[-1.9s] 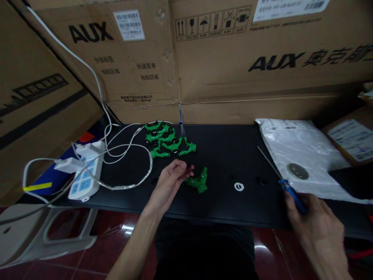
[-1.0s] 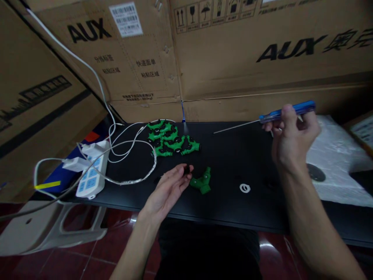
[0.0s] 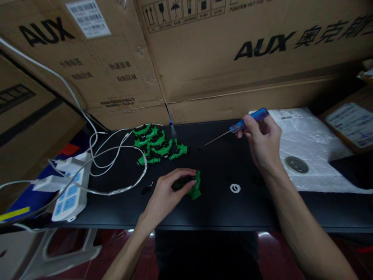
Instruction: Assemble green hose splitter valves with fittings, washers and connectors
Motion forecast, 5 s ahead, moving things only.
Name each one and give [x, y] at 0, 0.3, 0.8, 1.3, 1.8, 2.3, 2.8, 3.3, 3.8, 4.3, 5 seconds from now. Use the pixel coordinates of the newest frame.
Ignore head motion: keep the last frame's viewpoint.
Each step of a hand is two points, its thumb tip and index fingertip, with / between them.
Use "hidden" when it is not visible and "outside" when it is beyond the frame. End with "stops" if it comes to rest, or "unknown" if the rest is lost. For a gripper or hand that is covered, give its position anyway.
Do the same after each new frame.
blue-handled screwdriver: [235, 128] [235, 128] [234, 128] [237, 130] [235, 134] [234, 135] [228, 137] [213, 142] [179, 137] [211, 197] [209, 186]
green Y-shaped hose splitter: [194, 186] [194, 186] [194, 188] [192, 191] [195, 191] [195, 192] [194, 192] [193, 194] [192, 196] [191, 203] [191, 200]
left hand: [194, 182]/[197, 177] [198, 188]/[204, 183] [197, 189]/[206, 176] [200, 193]/[207, 180] [199, 189]/[206, 178] [200, 191]/[201, 179] [201, 194]/[203, 181] [201, 196]/[203, 182] [202, 199]/[202, 184] [201, 200]/[200, 188] [185, 195]/[186, 183]
right hand: [245, 117]/[246, 124] [243, 117]/[246, 124] [244, 120]/[243, 123] [253, 118]/[248, 119] [248, 121]/[243, 123] [245, 124]/[241, 124] unknown

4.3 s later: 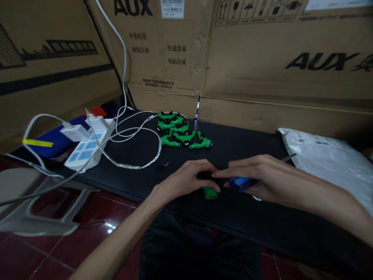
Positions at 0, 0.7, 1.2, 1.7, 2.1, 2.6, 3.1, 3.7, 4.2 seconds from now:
blue-handled screwdriver: [245, 182] [233, 177] [234, 173] [233, 134] [251, 122] [253, 126] [273, 111] [284, 107] hidden
green Y-shaped hose splitter: [209, 189] [208, 188] [205, 185] [218, 187] [224, 184] [224, 184] [225, 187] [227, 189] [228, 184]
small black valve knob: hidden [214, 181] [212, 179] [227, 181] [233, 178] [233, 179] [235, 181] [237, 181] [239, 181]
left hand: [222, 189]/[221, 179] [203, 181]/[206, 169] [169, 164]/[169, 166] [199, 160]/[203, 162] [215, 171]/[220, 174] [211, 171]/[218, 177] [216, 175]/[223, 178] [218, 184]/[225, 182] [218, 186]/[222, 174]
right hand: [232, 184]/[214, 184] [222, 181]/[213, 182] [218, 180]/[208, 170] [212, 151]/[206, 143] [217, 145]/[213, 139] [217, 152]/[213, 142] [224, 140]/[222, 133] [228, 136]/[228, 132] unknown

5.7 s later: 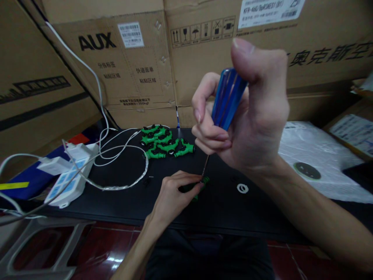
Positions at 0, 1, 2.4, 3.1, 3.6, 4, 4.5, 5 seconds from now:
blue-handled screwdriver: [221, 118] [207, 131] [201, 125] [206, 121] [204, 128] [206, 124] [209, 127] [209, 126]
right hand: [221, 48]/[218, 119] [220, 44]/[207, 114] [207, 77]/[189, 86] [196, 69]/[206, 82] [202, 74]/[191, 89] [205, 72]/[198, 89] [212, 72]/[200, 96] [197, 69]/[208, 89]

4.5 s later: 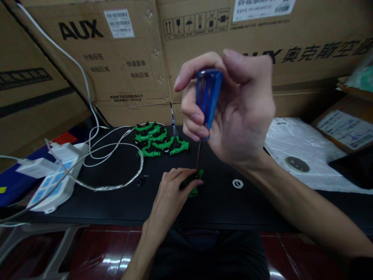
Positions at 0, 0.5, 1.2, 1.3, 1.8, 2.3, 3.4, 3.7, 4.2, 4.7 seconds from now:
blue-handled screwdriver: [205, 121] [205, 120] [202, 120] [201, 119] [201, 126] [198, 126] [204, 118] [184, 97] [158, 80] [170, 102]
right hand: [207, 61]/[195, 85] [192, 55]/[204, 77] [202, 64]/[196, 85] [204, 67]/[193, 91] [190, 74]/[204, 86] [197, 73]/[195, 86] [195, 71]/[206, 91] [176, 66]/[189, 108] [158, 78]/[158, 111] [174, 70]/[163, 100]

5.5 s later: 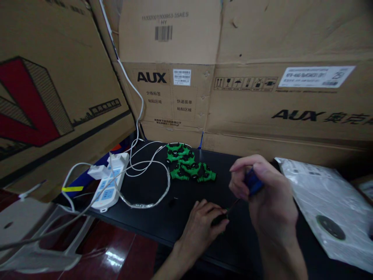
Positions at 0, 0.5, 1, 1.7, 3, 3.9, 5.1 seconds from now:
blue-handled screwdriver: [249, 185] [251, 188] [254, 191] [254, 187] [258, 186] [258, 191] [248, 182]
right hand: [255, 166]/[236, 175] [247, 165]/[240, 183] [248, 187]/[246, 207] [260, 169]/[239, 185] [254, 170]/[252, 191] [264, 181]/[257, 207] [240, 156]/[237, 172]

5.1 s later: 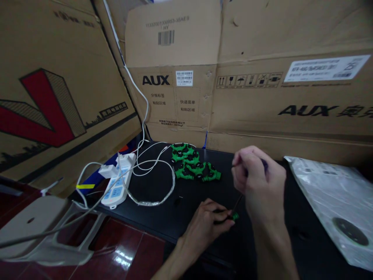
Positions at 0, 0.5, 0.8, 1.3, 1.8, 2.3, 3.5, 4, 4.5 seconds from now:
blue-handled screwdriver: [252, 179] [264, 203] [262, 187] [257, 193] hidden [263, 219] [255, 220] stops
green Y-shaped hose splitter: [228, 218] [228, 228] [229, 224] [230, 226] [231, 259] [219, 219] [219, 217] [218, 217] [220, 220]
small black valve knob: hidden hidden hidden hidden [240, 254] [229, 216] [227, 215] stops
small black valve knob: [178, 201] [178, 201] [178, 201] [178, 201] [177, 203] [177, 205] [212, 208] [213, 208] [216, 210]
left hand: [234, 227]/[237, 218] [234, 227]/[237, 218] [233, 227]/[236, 218] [233, 227]/[236, 216] [198, 209]/[197, 194] [178, 205]/[180, 197] [207, 200]/[210, 198] [208, 205]/[212, 199] [212, 211]/[218, 205]
right hand: [243, 152]/[240, 169] [263, 183]/[243, 200] [260, 168]/[254, 190] [271, 157]/[256, 163] [321, 226]/[283, 221] [235, 226]/[225, 208] [237, 220]/[223, 210] stops

